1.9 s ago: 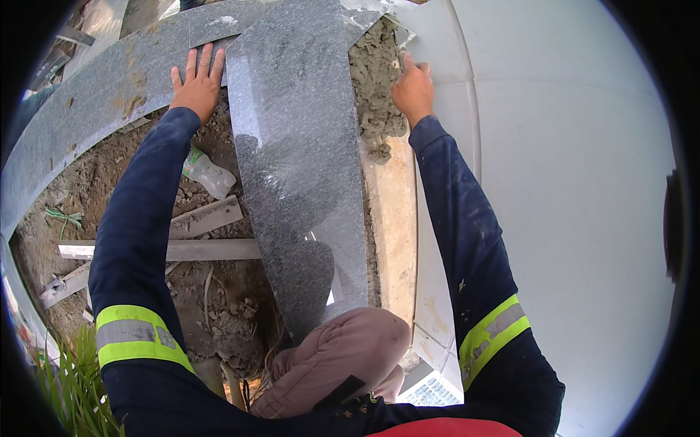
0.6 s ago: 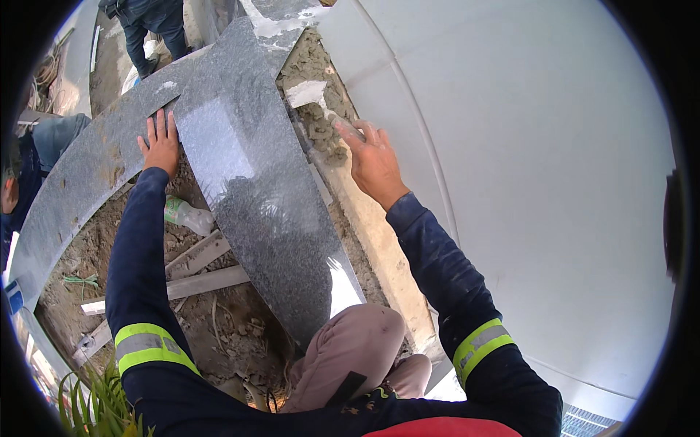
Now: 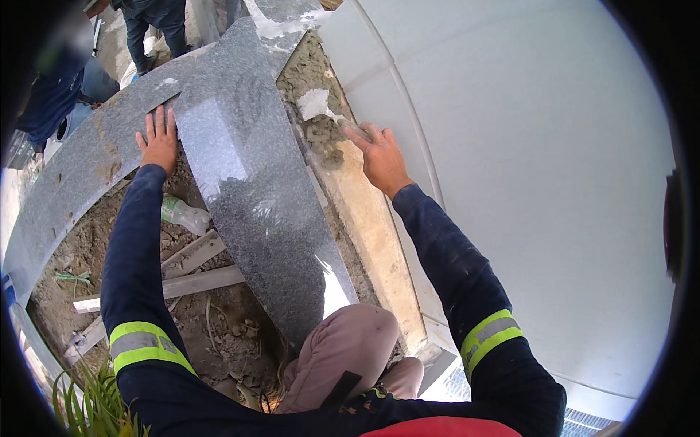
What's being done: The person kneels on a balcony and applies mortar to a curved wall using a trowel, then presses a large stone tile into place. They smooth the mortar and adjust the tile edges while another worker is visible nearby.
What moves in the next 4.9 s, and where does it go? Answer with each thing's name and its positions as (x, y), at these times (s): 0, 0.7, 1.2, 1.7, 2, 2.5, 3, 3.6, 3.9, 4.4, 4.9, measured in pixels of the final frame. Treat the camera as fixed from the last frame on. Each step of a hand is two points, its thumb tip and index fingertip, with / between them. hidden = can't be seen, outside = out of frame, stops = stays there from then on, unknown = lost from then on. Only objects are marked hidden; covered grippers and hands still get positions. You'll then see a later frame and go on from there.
metal pointed trowel: (323, 109) (404, 262) (404, 258) (409, 315) (420, 331) (416, 352) (419, 345) (429, 313) (407, 290) (420, 281) (404, 263)
rectangular tile mortar board: hidden outside (215, 44) (222, 61) (256, 145) (349, 234) (335, 214) (348, 234) (360, 246) (371, 259) (371, 255)
left hand: (161, 144)/(170, 111) (166, 139)/(171, 110) (220, 131)/(202, 94) (224, 166)/(222, 115) (277, 279)/(259, 216) (358, 282)/(357, 249) (339, 188)/(322, 186) (354, 218)/(337, 214) (353, 227)/(339, 224) (353, 236)/(340, 230) (346, 233)/(343, 229)
right hand: (370, 150)/(346, 127) (413, 295)/(414, 282) (408, 285)/(408, 273) (408, 341)/(411, 327) (415, 361)/(419, 347) (408, 378)/(413, 366) (407, 376)/(413, 364) (417, 348)/(424, 333) (404, 320)/(406, 303) (422, 312)/(422, 296) (399, 289)/(399, 273)

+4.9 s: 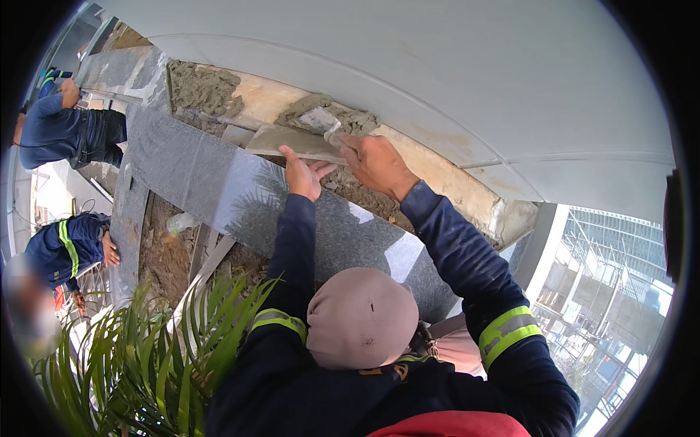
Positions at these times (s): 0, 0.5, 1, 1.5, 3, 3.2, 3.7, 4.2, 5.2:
metal pointed trowel: (327, 126) (332, 132) (375, 136) (427, 148) (391, 159) (390, 156) (401, 158) (394, 156) (270, 99)
rectangular tile mortar board: (301, 145) (312, 145) (316, 150) (320, 149) (120, 225) (109, 228) (67, 273) hidden hidden
left hand: (278, 146)/(299, 144) (289, 141)/(305, 140) (297, 145)/(294, 143) (271, 152)/(270, 147) (115, 241)/(114, 232) (105, 244)/(101, 236) (145, 216)/(141, 218) (203, 154)/(190, 149) (209, 152)/(195, 148)
right hand: (344, 154)/(339, 138) (349, 167)/(342, 149) (395, 180)/(390, 157) (439, 190)/(439, 170) (402, 199)/(414, 193) (392, 194)/(403, 195) (405, 185)/(414, 198) (396, 185)/(393, 197) (255, 117)/(258, 123)

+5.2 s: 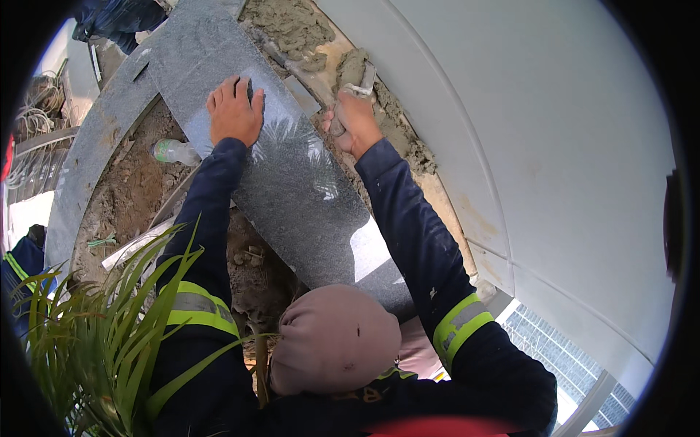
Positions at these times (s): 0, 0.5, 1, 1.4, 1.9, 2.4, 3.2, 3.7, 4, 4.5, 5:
metal pointed trowel: (364, 85) (391, 104) (358, 58) (379, 70) (370, 68) (379, 116) (415, 140) (413, 156) (422, 153) (371, 124) (349, 78)
right hand: (337, 91)/(334, 99) (395, 136)/(405, 146) (358, 90)/(371, 99) (388, 107)/(398, 110) (373, 109)/(383, 116) (390, 155)/(397, 154) (403, 177)/(409, 182) (403, 179)/(402, 192) (410, 182)/(411, 190) (369, 157)/(377, 165) (335, 94)/(332, 114)

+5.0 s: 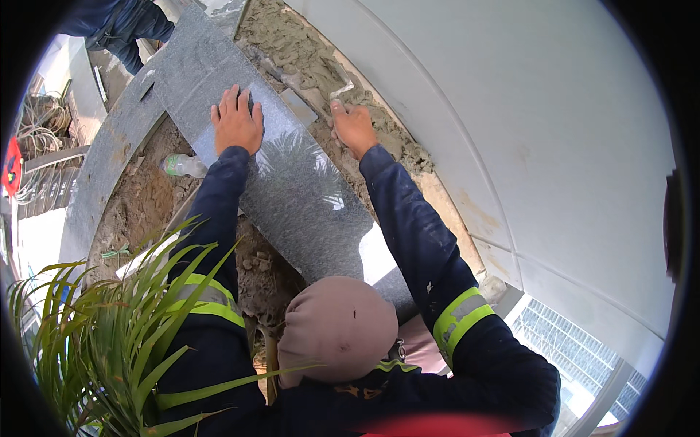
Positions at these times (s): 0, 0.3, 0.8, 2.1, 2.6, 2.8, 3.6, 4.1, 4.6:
metal pointed trowel: (345, 86) (334, 82) (350, 98) (380, 128) (376, 138) (382, 103) (437, 184) (406, 170) (381, 164)
right hand: (332, 102)/(331, 121) (319, 106)/(327, 118) (357, 135)/(366, 137) (378, 151)/(375, 168) (383, 162)/(386, 184) (382, 132)/(386, 154) (427, 224)/(432, 219) (398, 202)/(400, 208) (376, 197)/(379, 202)

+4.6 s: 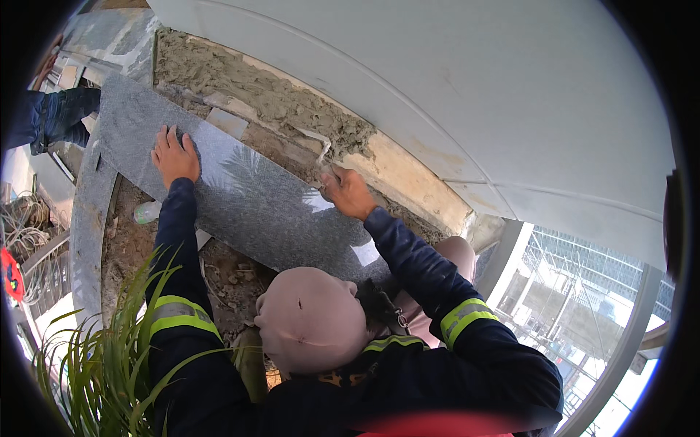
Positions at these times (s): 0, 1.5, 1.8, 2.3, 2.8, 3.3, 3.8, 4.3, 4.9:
metal pointed trowel: (322, 142) (403, 189) (400, 179) (404, 151) (382, 144) (367, 135) (341, 137) (355, 140) (314, 105)
right hand: (327, 175)/(334, 179) (406, 221)/(407, 226) (411, 211)/(411, 221) (418, 168)/(424, 181) (397, 165)/(405, 168) (379, 156)/(388, 163) (346, 167)/(354, 164) (373, 169)/(376, 155) (322, 127)/(329, 131)

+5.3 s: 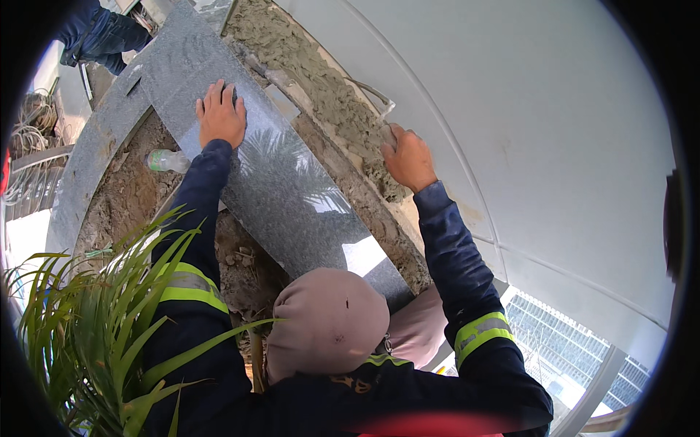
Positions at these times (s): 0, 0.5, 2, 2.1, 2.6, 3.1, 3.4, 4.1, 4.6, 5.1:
metal pointed trowel: (383, 104) (353, 114) (360, 105) (360, 116) (352, 129) (371, 142) (388, 163) (352, 118) (358, 105) (320, 68)
right hand: (385, 146)/(391, 130) (344, 148)/(355, 126) (349, 142)/(360, 124) (349, 148)/(360, 132) (353, 171)/(360, 152) (376, 184)/(381, 167) (392, 206)/(396, 187) (393, 142)/(385, 125) (386, 130)/(382, 119) (339, 86)/(343, 80)

